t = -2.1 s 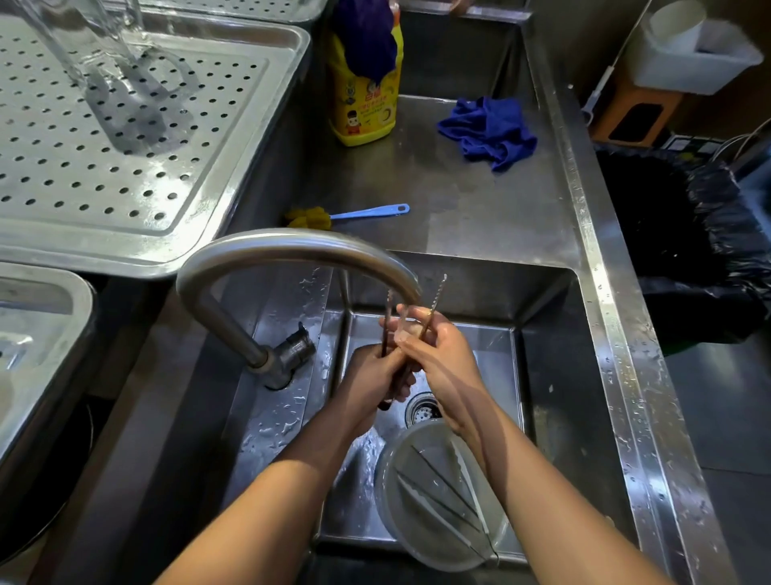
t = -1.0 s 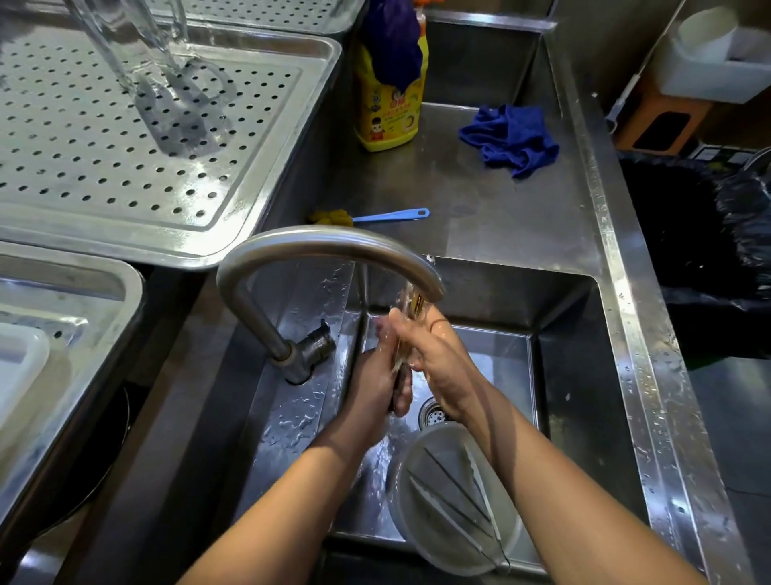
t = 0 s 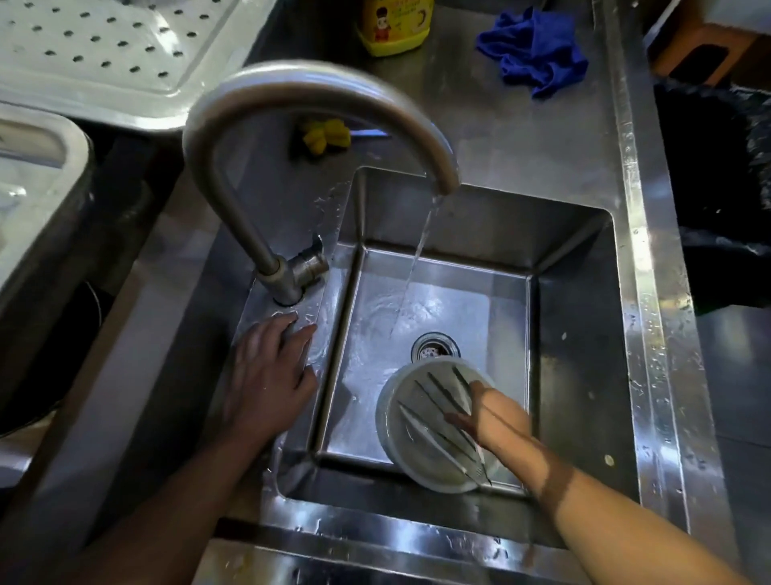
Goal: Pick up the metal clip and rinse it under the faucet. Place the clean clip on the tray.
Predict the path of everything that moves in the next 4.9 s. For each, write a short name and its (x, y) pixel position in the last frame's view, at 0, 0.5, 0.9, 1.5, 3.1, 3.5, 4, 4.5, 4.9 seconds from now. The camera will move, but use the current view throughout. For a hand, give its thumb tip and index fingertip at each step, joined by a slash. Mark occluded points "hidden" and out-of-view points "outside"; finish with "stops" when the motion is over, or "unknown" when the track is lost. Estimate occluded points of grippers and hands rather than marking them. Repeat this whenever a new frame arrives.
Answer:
metal tongs with serrated tips: (460, 410) (441, 411) (450, 419) (450, 419) (450, 419) (450, 419) (450, 419) (431, 413) (439, 419)
narrow metal tongs: (446, 431) (446, 431) (446, 431) (446, 431) (446, 431) (446, 431) (446, 431) (440, 416) (451, 420)
pale green plastic tongs: (453, 440) (453, 440) (453, 440) (453, 440) (462, 426) (467, 432) (505, 382) (506, 383) (526, 377)
left hand: (305, 370)/(307, 328) (304, 370)/(306, 328) (305, 376)/(307, 331) (306, 376)/(309, 331) (433, 434)/(431, 415) (413, 447)/(407, 440) (477, 403)/(430, 423) (468, 421)/(443, 427) (460, 428)/(436, 422)
right hand: (445, 411)/(468, 395) (433, 418)/(441, 393) (341, 287)/(346, 274) (334, 256)/(317, 247) (470, 431)/(481, 422) (501, 435)/(498, 426) (522, 411)/(517, 402) (524, 408)/(512, 403) (549, 373)/(509, 396)

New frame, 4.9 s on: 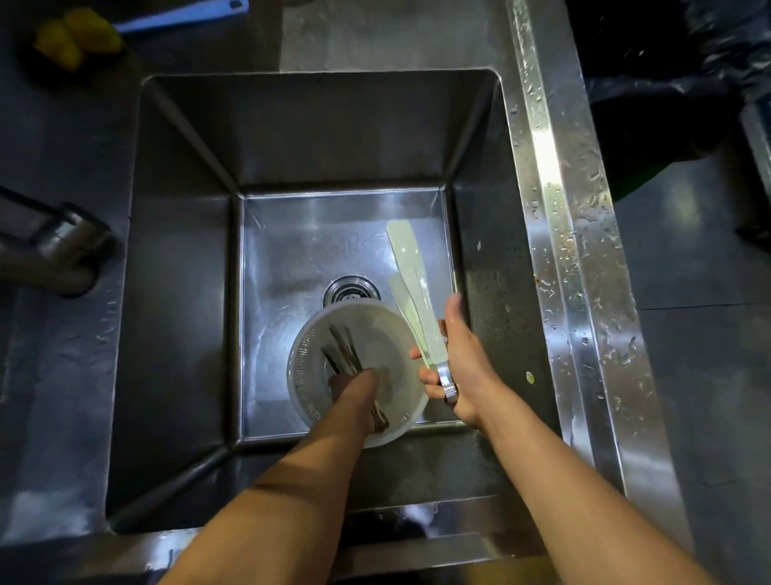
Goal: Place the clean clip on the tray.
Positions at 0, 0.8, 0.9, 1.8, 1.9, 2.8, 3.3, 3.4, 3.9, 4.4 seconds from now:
metal tongs with serrated tips: (359, 374) (272, 322) (257, 320) (72, 331) outside hidden hidden hidden hidden hidden
narrow metal tongs: (347, 379) (240, 320) (220, 317) outside outside hidden hidden hidden hidden hidden
pale green plastic tongs: (419, 308) (342, 319) (318, 327) hidden hidden hidden hidden hidden hidden hidden
left hand: (379, 379)/(359, 376) (277, 360)/(259, 327) (258, 361)/(245, 322) (101, 420)/(40, 322) (35, 461)/outside unknown
right hand: (442, 297)/(412, 334) (340, 322)/(386, 309) (332, 325)/(386, 319) (328, 353)/(399, 289) (306, 371)/(387, 300) unknown

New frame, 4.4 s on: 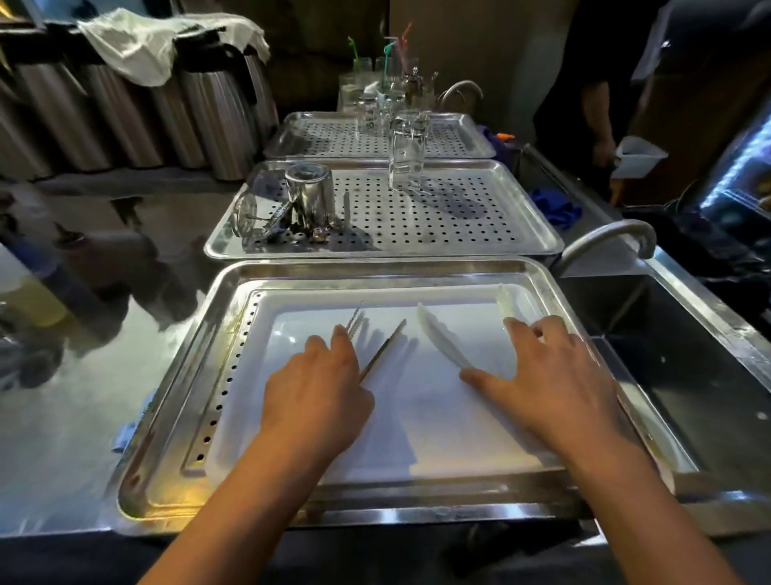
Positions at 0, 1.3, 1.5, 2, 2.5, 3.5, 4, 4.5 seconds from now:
metal tongs with serrated tips: (365, 368) (370, 381) (378, 352) (407, 370) (396, 379) (396, 387) stops
narrow metal tongs: (346, 350) (336, 388) (349, 386) (319, 378) (310, 381) (307, 389) stops
pale green plastic tongs: (488, 352) (432, 393) (432, 393) (432, 393) (432, 393) (432, 393) (460, 373) (448, 376)
left hand: (355, 377)/(336, 316) (320, 389)/(325, 362) (337, 383)/(327, 350) (294, 385)/(295, 357) (323, 382)/(293, 362) (311, 367)/(272, 331) (259, 419)/(256, 374) (259, 421)/(256, 377)
right hand: (465, 366)/(510, 319) (362, 375)/(366, 366) (384, 353)/(382, 344) (413, 363)/(411, 343) (362, 379)/(414, 376) (397, 357)/(448, 314) (479, 382)/(529, 347) (454, 384)/(515, 361)

